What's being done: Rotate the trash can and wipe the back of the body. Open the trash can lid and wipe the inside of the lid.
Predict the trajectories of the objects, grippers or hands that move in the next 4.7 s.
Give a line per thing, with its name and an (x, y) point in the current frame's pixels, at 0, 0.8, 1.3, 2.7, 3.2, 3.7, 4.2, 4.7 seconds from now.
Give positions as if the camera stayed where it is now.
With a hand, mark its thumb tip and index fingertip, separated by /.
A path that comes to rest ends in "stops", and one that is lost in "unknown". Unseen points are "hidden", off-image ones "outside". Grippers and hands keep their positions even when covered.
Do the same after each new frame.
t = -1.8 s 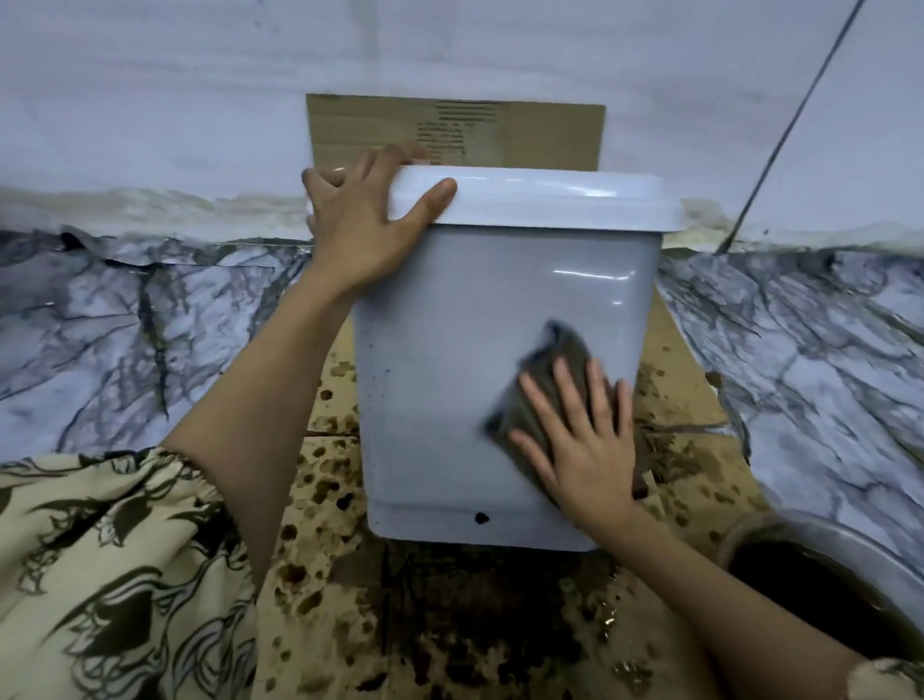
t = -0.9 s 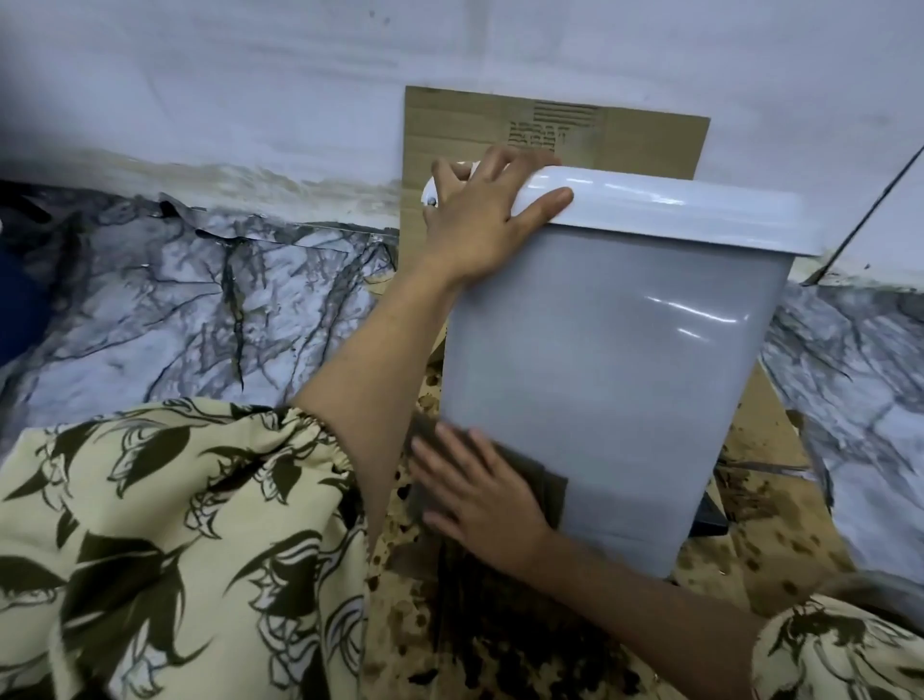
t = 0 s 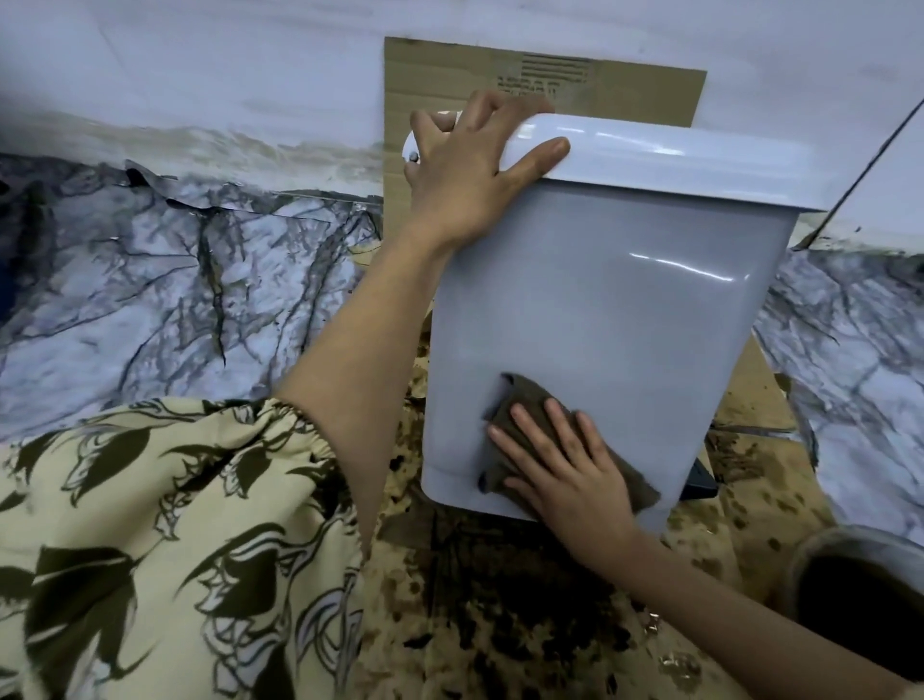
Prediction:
gray trash can with white lid: (595, 318) (592, 329) (590, 331) (604, 361) (645, 473) (656, 467) (660, 442) (612, 370)
dark olive cloth: (552, 447) (524, 335) (514, 331) (639, 370) outside (824, 341) outside (715, 106)
left hand: (559, 140)/(551, 116) (556, 138)/(552, 113) (557, 136)/(550, 108) (555, 175)/(549, 135) (561, 388)/(552, 297) (641, 121)/(577, 156) (669, 168)/(608, 217) (494, 184)/(427, 146)
right hand: (509, 471)/(501, 420) (477, 349)/(480, 289) (466, 345)/(467, 285) (656, 387)/(635, 337) outside outside outside (881, 46)/(849, 53)

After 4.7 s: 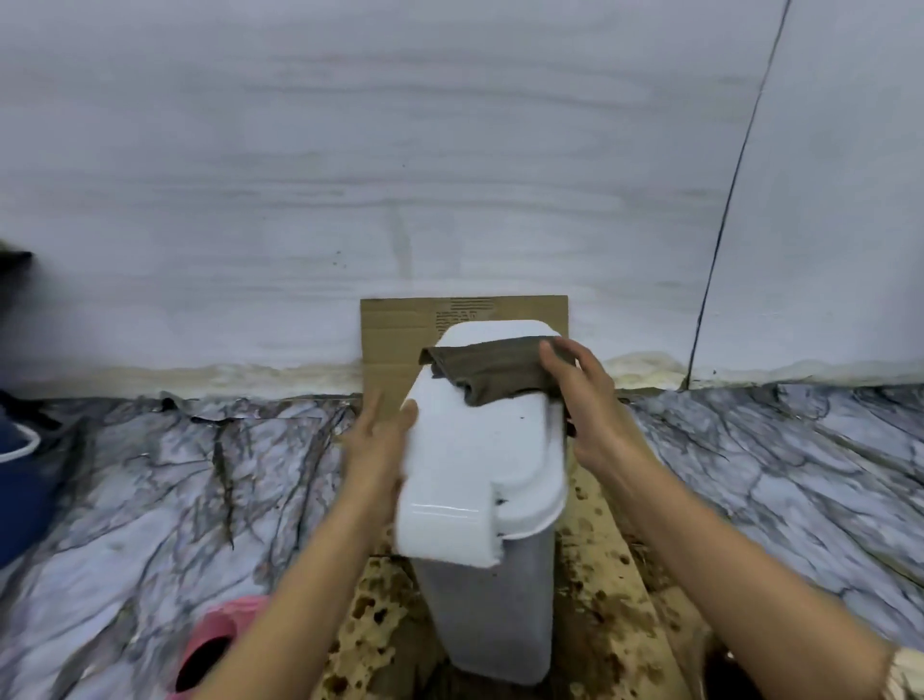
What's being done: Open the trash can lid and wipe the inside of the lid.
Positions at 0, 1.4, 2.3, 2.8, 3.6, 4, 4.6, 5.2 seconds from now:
gray trash can with white lid: (484, 491) (494, 498) (491, 501) (491, 500) (496, 497) (489, 455) (498, 445) (491, 435)
dark olive cloth: (498, 367) (508, 423) (498, 467) (517, 460) (531, 467) (529, 374) (495, 401) (462, 475)
left hand: (411, 409)/(382, 391) (419, 424)/(423, 425) (416, 430)/(427, 444) (424, 431)/(426, 434) (472, 455)/(477, 421) (466, 326)/(475, 327) (466, 309)/(478, 301) (496, 308)/(485, 308)
right hand: (539, 348)/(546, 341) (536, 436)/(527, 411) (483, 494)/(471, 458) (493, 495)/(480, 460) (504, 494)/(518, 428) (537, 359)/(552, 329) (466, 422)/(476, 397) (438, 504)/(441, 470)

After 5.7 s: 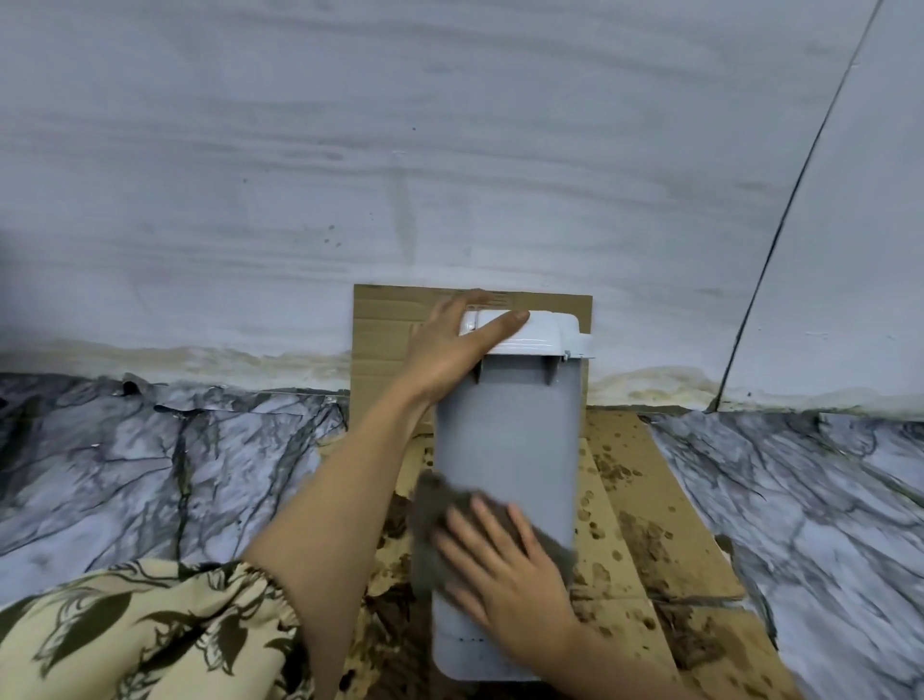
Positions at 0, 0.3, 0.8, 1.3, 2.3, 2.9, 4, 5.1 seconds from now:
gray trash can with white lid: (507, 482) (510, 481) (520, 463) (517, 460) (505, 448) (503, 453) (504, 442) (500, 438)
dark olive cloth: (476, 537) (530, 452) (514, 557) (519, 600) (489, 551) (533, 425) (500, 514) (534, 548)
left hand: (521, 316)/(503, 303) (520, 326)/(510, 304) (537, 369)/(498, 287) (525, 370)/(486, 295) (520, 388)/(468, 293) (513, 371)/(469, 293) (509, 364)/(463, 302) (505, 366)/(458, 305)
right hand: (453, 580)/(445, 531) (512, 476)/(530, 427) (498, 608)/(497, 542) (484, 653)/(476, 590) (440, 614)/(455, 540) (505, 421)/(539, 373) (457, 548)/(471, 490) (543, 521)/(568, 489)

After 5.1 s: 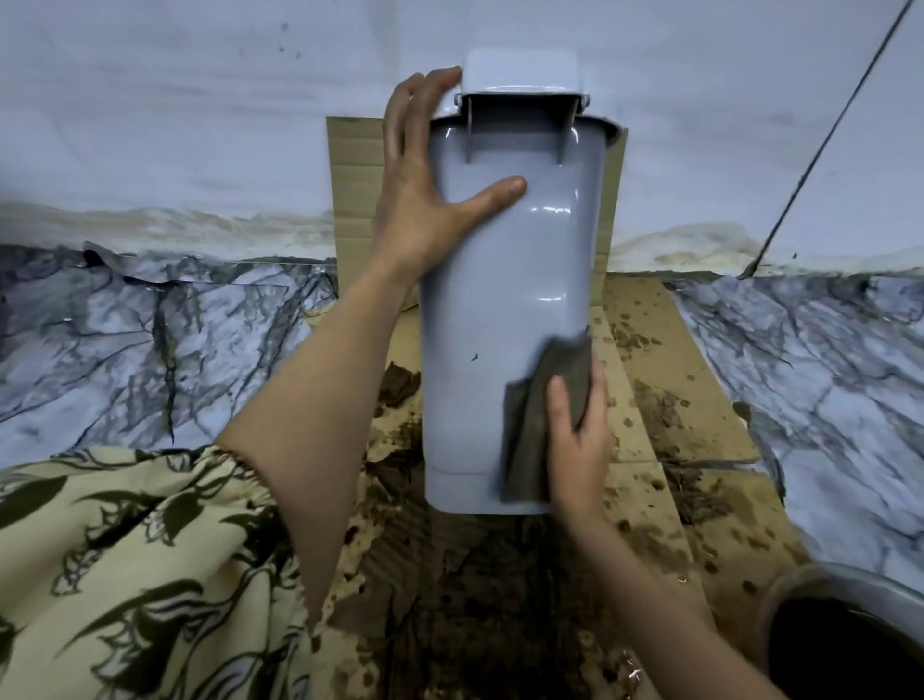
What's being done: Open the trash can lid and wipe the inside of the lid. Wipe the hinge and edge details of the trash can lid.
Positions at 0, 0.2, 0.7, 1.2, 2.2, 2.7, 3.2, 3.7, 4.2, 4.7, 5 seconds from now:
gray trash can with white lid: (508, 289) (506, 288) (509, 285) (505, 284) (496, 319) (501, 352) (497, 393) (502, 425) (519, 489) (525, 484) (517, 482)
dark olive cloth: (544, 416) (531, 507) (524, 330) (536, 319) (534, 381) (551, 351) (629, 395) (613, 389) (618, 542) (855, 505) (615, 624)
left hand: (518, 186)/(451, 95) (515, 186)/(448, 92) (514, 188)/(448, 97) (508, 187)/(439, 95) (494, 207)/(428, 111) (503, 262)/(445, 140) (487, 348)/(420, 222) (487, 447)/(433, 324) (471, 526)/(412, 335) (558, 524)/(504, 380) (551, 522)/(495, 385)
right hand: (557, 385)/(588, 352) (529, 484)/(571, 442) (463, 342)/(570, 291) (516, 268)/(566, 272) (481, 371)/(585, 296) (541, 297)/(602, 250) (714, 335)/(707, 282) (633, 380)/(649, 317) (622, 525)/(632, 458) outside/(900, 333) (608, 601)/(631, 539)

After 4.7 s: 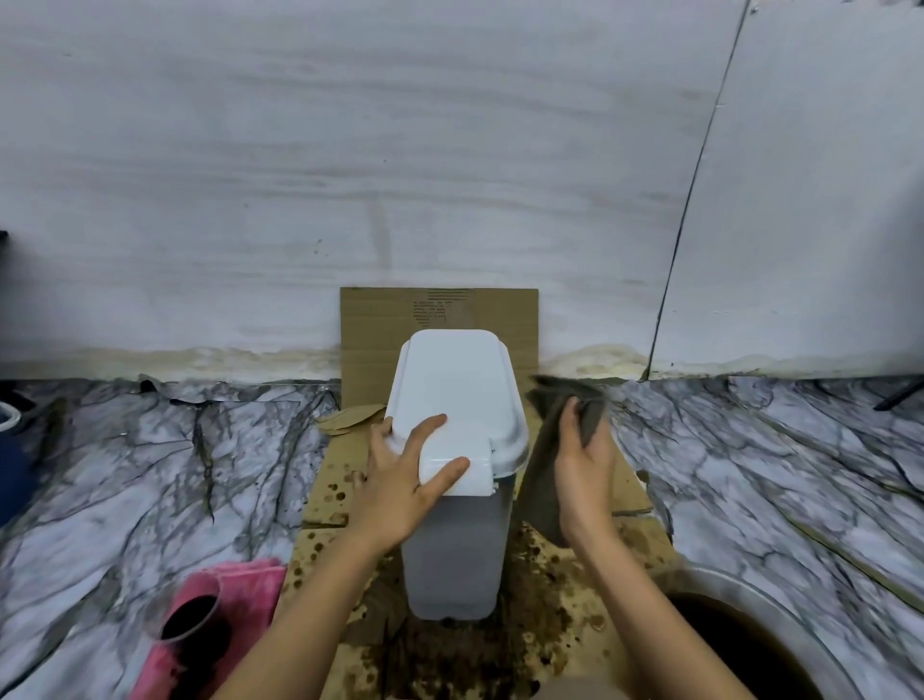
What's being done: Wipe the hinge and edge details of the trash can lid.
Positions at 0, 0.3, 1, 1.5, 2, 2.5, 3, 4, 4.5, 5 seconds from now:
dark olive cloth: (556, 447) (494, 521) (491, 488) (440, 496) (404, 486) (382, 492) (384, 495) (376, 503) (385, 507) (378, 492)
left hand: (462, 465)/(445, 422) (460, 465)/(441, 425) (437, 426)/(438, 411) (431, 414)/(446, 408) (397, 410)/(405, 418) (387, 435)/(399, 420) (415, 455)/(416, 444) (415, 459)/(390, 450) (418, 454)/(395, 454) (409, 454)/(392, 452)
right hand: (569, 401)/(559, 391) (498, 525)/(490, 472) (479, 447)/(480, 407) (419, 459)/(407, 398) (446, 418)/(457, 389) (455, 422)/(455, 402) stops

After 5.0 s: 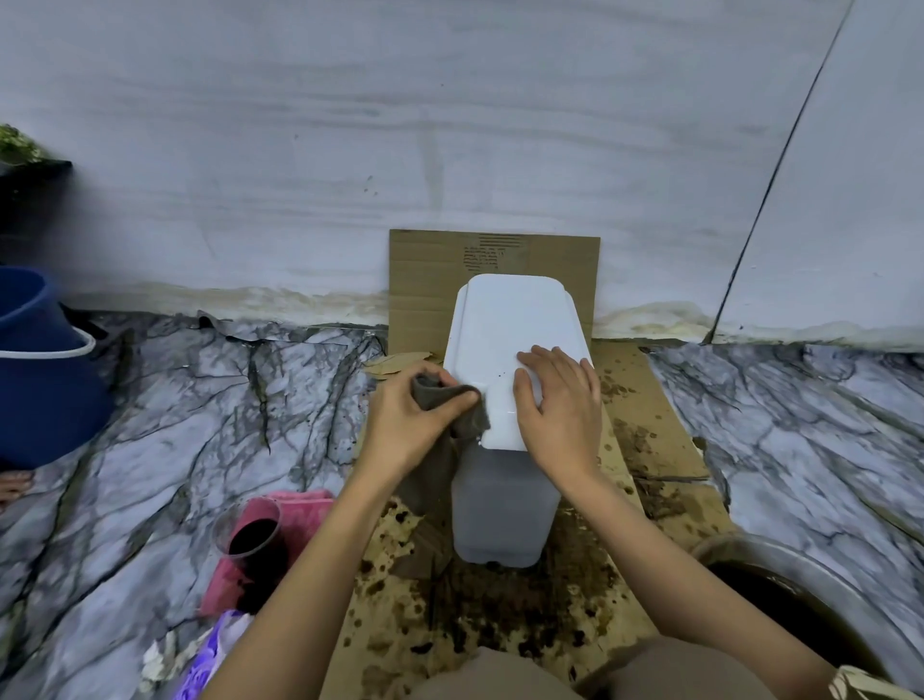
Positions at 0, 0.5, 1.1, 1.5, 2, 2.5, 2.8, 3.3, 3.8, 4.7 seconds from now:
dark olive cloth: (440, 436) (453, 406) (450, 430) (454, 438) (463, 419) (458, 448) (439, 407) (441, 427) (465, 427) (432, 423)
left hand: (474, 399)/(456, 396) (470, 391)/(462, 367) (469, 402)/(465, 393) (477, 405)/(477, 395) (447, 429)/(476, 397) (469, 417)/(481, 391) (439, 414)/(451, 393) (452, 431)/(459, 410) (448, 437)/(478, 400) (441, 344)/(450, 338)

